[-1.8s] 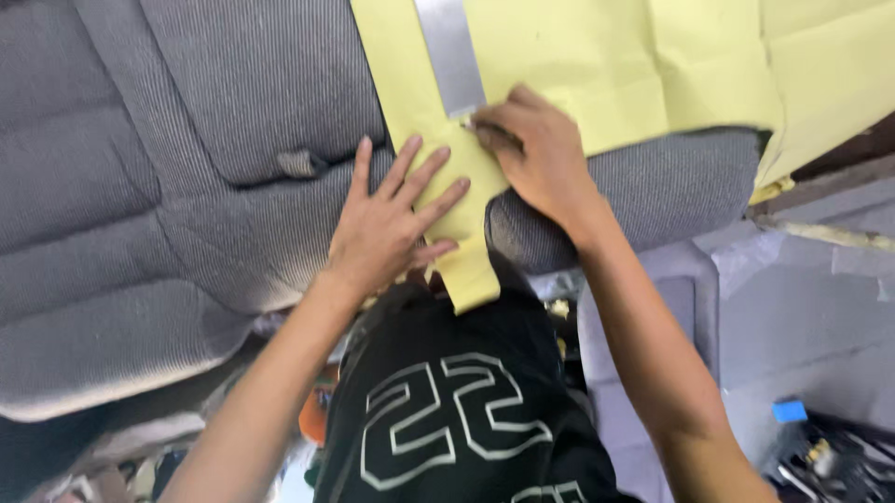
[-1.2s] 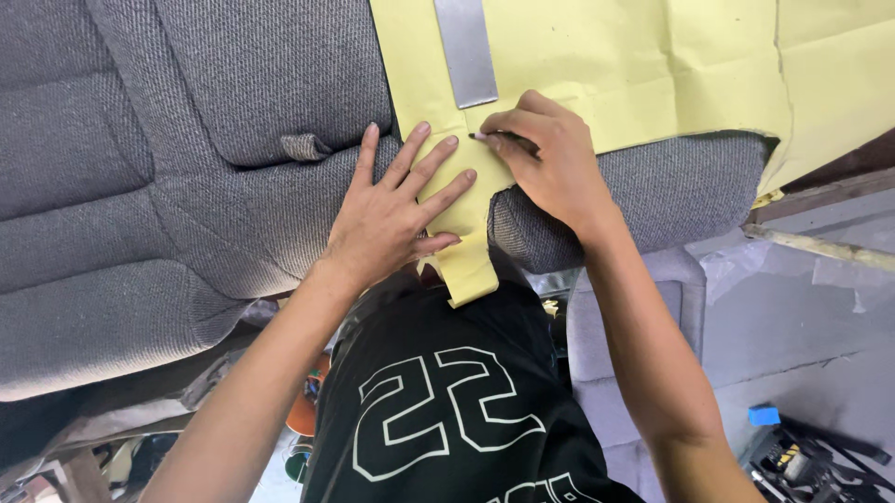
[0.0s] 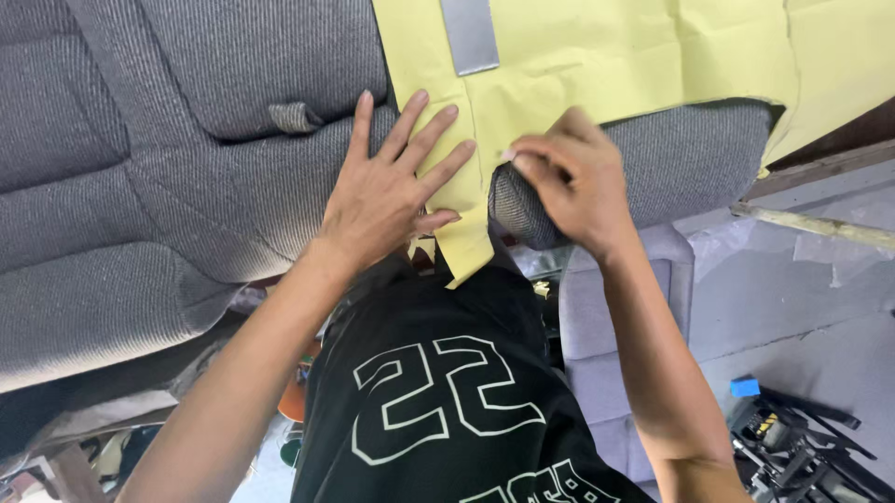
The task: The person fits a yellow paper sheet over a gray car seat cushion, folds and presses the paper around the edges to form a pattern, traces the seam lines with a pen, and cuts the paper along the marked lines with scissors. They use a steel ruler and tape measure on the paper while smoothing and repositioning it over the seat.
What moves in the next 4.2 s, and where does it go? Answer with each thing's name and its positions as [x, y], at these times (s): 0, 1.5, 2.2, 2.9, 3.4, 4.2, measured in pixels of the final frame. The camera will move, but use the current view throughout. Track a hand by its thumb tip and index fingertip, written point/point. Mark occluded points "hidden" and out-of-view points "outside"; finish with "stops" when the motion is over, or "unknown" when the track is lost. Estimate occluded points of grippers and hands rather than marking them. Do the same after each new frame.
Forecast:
black marking pen with white tip: [526, 161] [509, 149] [506, 147] [499, 117] [505, 139] [504, 127]
left hand: [453, 222]/[470, 145] [469, 195]/[463, 131] stops
right hand: [518, 162]/[514, 150] [513, 140]/[503, 136] [512, 140]/[502, 135] [506, 115]/[497, 110] [510, 130]/[502, 125] [513, 124]/[501, 120]

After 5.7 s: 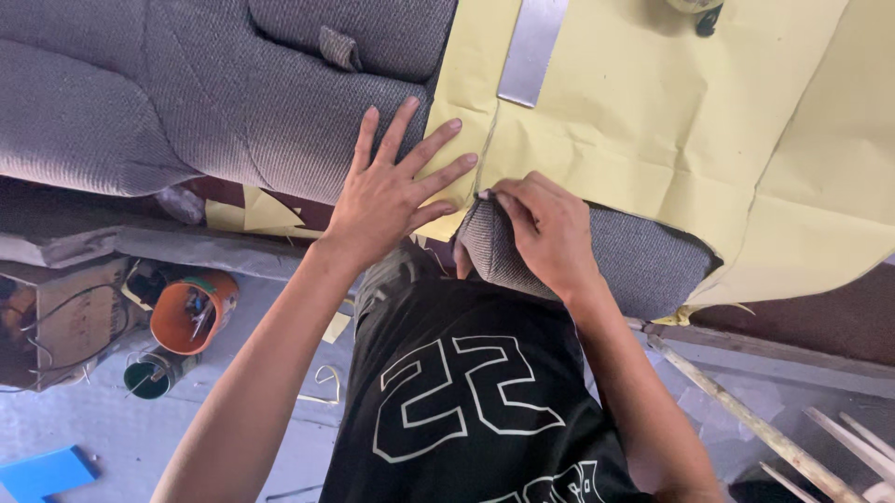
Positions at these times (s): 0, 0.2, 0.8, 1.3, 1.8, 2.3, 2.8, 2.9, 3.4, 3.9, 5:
black marking pen with white tip: [498, 198] [510, 192] [704, 217] [763, 232] [797, 239] [772, 189] [741, 239] [739, 243] [738, 244] [766, 196] [764, 189]
left hand: [454, 211]/[478, 155] [451, 210]/[474, 156] [443, 172]/[463, 147] [696, 215]/[731, 183] [690, 224]/[722, 190] stops
right hand: [503, 197]/[497, 189] [519, 190]/[512, 182] [698, 244]/[702, 212] [704, 255]/[745, 222] [783, 243]/[810, 208] [772, 190]/[773, 182] [740, 237]/[738, 230] [739, 243]/[736, 237] [739, 244]/[738, 236] [767, 196]/[766, 190] [763, 189]/[763, 183]

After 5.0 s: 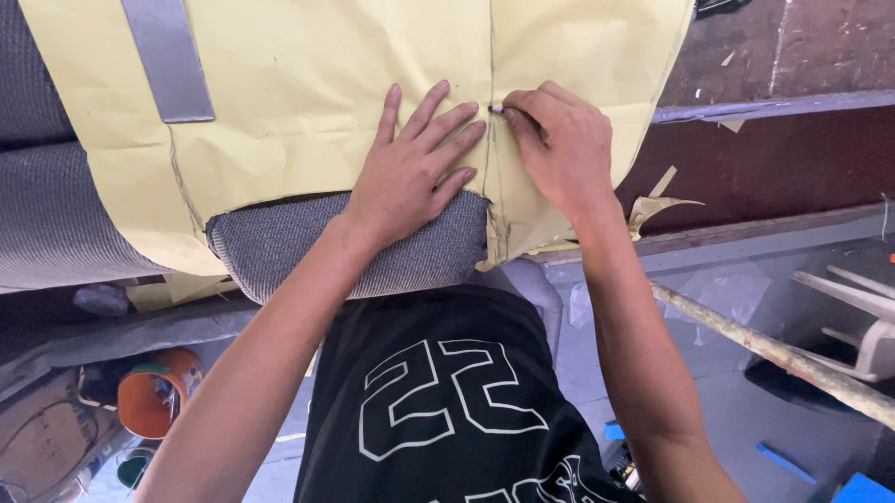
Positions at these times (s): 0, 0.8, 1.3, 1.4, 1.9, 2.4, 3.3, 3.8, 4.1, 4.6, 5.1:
large yellow paper sheet: [361, 91] [359, 108] [389, 132] [391, 137] [399, 162] [370, 133] [498, 163] [465, 184] [466, 173] [475, 172] [467, 203]
black marking pen with white tip: [512, 113] [512, 159] [519, 153] [516, 152] [511, 148] [486, 143] [475, 134] [481, 132] [480, 116] [495, 139] [483, 151]
left hand: [470, 171]/[480, 124] [473, 181]/[477, 138] [486, 215]/[479, 176] [486, 208]/[477, 174] [487, 196]/[478, 169] [488, 190]/[472, 169] [511, 214]/[486, 218] [508, 205]/[473, 207] [507, 190]/[471, 217] [500, 188]/[467, 215] [496, 193]/[470, 212]
right hand: [510, 113]/[508, 106] [496, 205]/[496, 174] [503, 198]/[501, 163] [499, 207]/[500, 166] [510, 184]/[496, 158] [502, 187]/[479, 160] [487, 177]/[464, 152] [489, 170]/[462, 147] [485, 151]/[459, 133] [502, 139]/[487, 158] [491, 141]/[478, 160]

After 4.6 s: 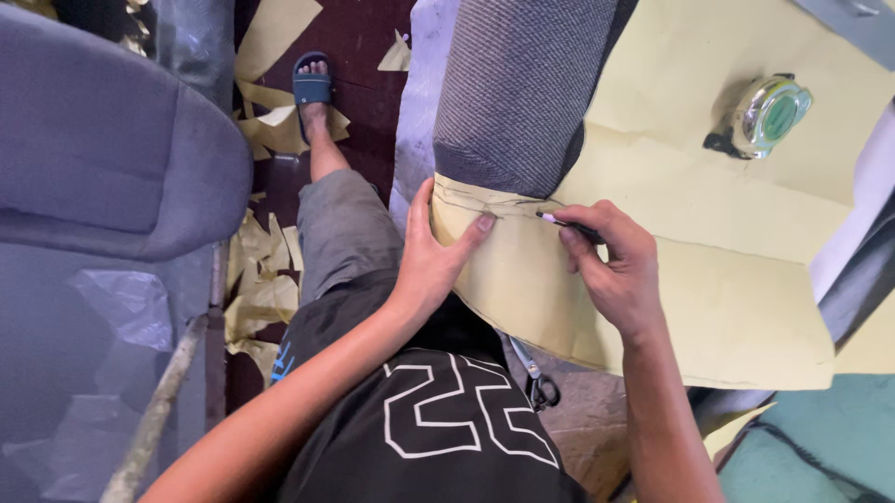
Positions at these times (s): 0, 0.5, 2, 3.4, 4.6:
large yellow paper sheet: [692, 210] [664, 202] [564, 243] [567, 246] [671, 186]
black marking pen with white tip: [571, 226] [558, 212] [476, 199] [474, 210] [579, 239]
left hand: [490, 220]/[434, 174] [487, 215]/[431, 179] [459, 211]/[482, 197] [454, 215]/[483, 207] [428, 223]/[458, 224]
right hand: [561, 232]/[555, 215] [561, 222]/[554, 206] [483, 211]/[475, 195] [478, 220]/[474, 207] [574, 248]/[570, 222]

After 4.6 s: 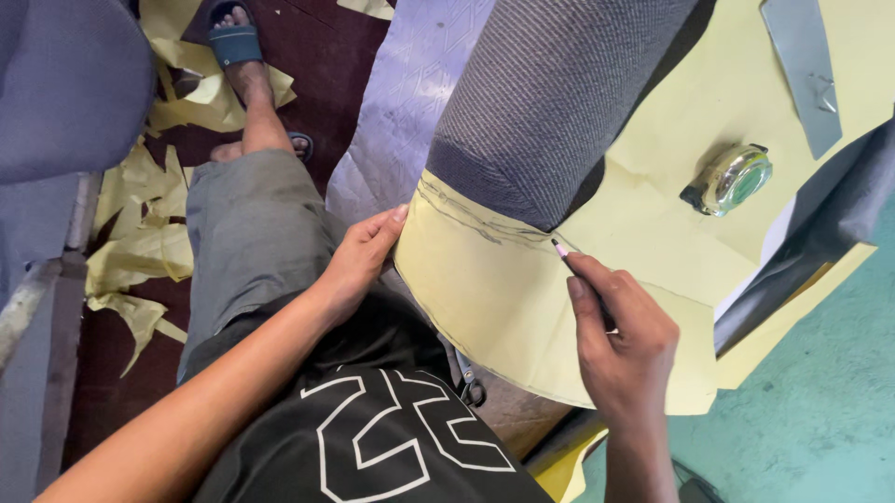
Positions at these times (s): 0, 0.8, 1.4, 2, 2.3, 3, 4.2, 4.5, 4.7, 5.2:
large yellow paper sheet: [657, 231] [655, 263] [639, 273] [637, 266] [627, 262] [628, 244] [602, 286] [600, 282] [583, 261] [631, 281]
black marking pen with white tip: [580, 277] [552, 279] [536, 286] [513, 276] [513, 269] [493, 239] [435, 169] [482, 67] [740, 139] [668, 437]
left hand: [401, 214]/[431, 218] [498, 296]/[527, 242] [493, 295]/[521, 241] [486, 301]/[495, 247] [477, 294]/[452, 216] [443, 240]/[423, 188] [457, 218]/[477, 199] [459, 224]/[450, 182] [399, 210]/[384, 163] [266, 196]/[248, 161]
right hand: [573, 284]/[575, 257] [547, 278]/[551, 257] [529, 282]/[536, 262] [510, 275]/[516, 255] [514, 268]/[518, 252] [499, 251]/[503, 231] [421, 164]/[438, 164] [473, 73]/[459, 47] [738, 169]/[729, 128] [653, 437]/[665, 435]

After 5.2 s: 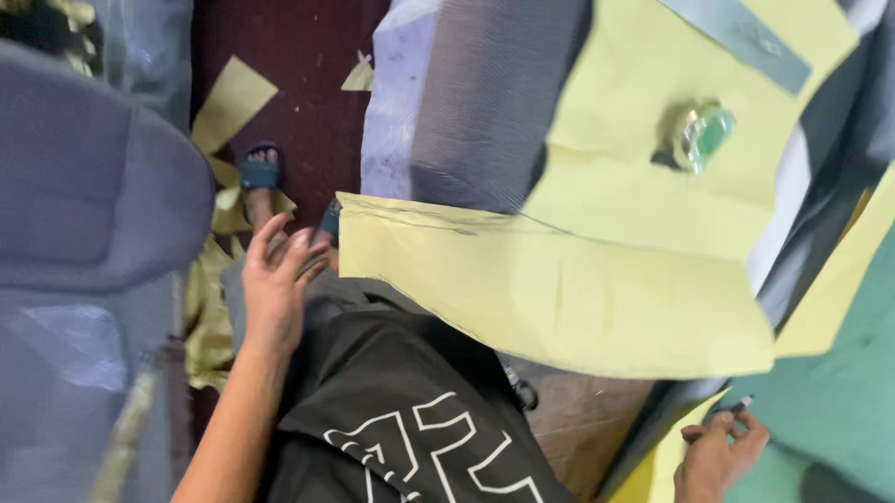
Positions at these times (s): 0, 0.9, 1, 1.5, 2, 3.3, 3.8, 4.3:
large yellow paper sheet: [636, 210] [636, 210] [636, 210] [562, 261] [536, 241] [521, 172] [533, 169] [553, 165]
black marking pen with white tip: [737, 409] [558, 408] [558, 408] hidden hidden hidden hidden hidden
black-handled scissors: [519, 386] [519, 386] [519, 386] [512, 404] [469, 432] [81, 151] [129, 173] [172, 178]
left hand: [301, 245]/[284, 222] [307, 191]/[326, 141] [329, 201]/[354, 150] [343, 209]/[354, 188] [317, 195]/[337, 187] [281, 167]/[276, 163] [279, 166]/[272, 162] [277, 165]/[262, 160]
right hand: [722, 413]/[737, 410] [524, 433]/[542, 422] [490, 437]/[512, 416] [481, 425]/[494, 413] [432, 434]/[445, 431] outside/[23, 120] [18, 208]/[62, 146] [40, 174]/[105, 158]

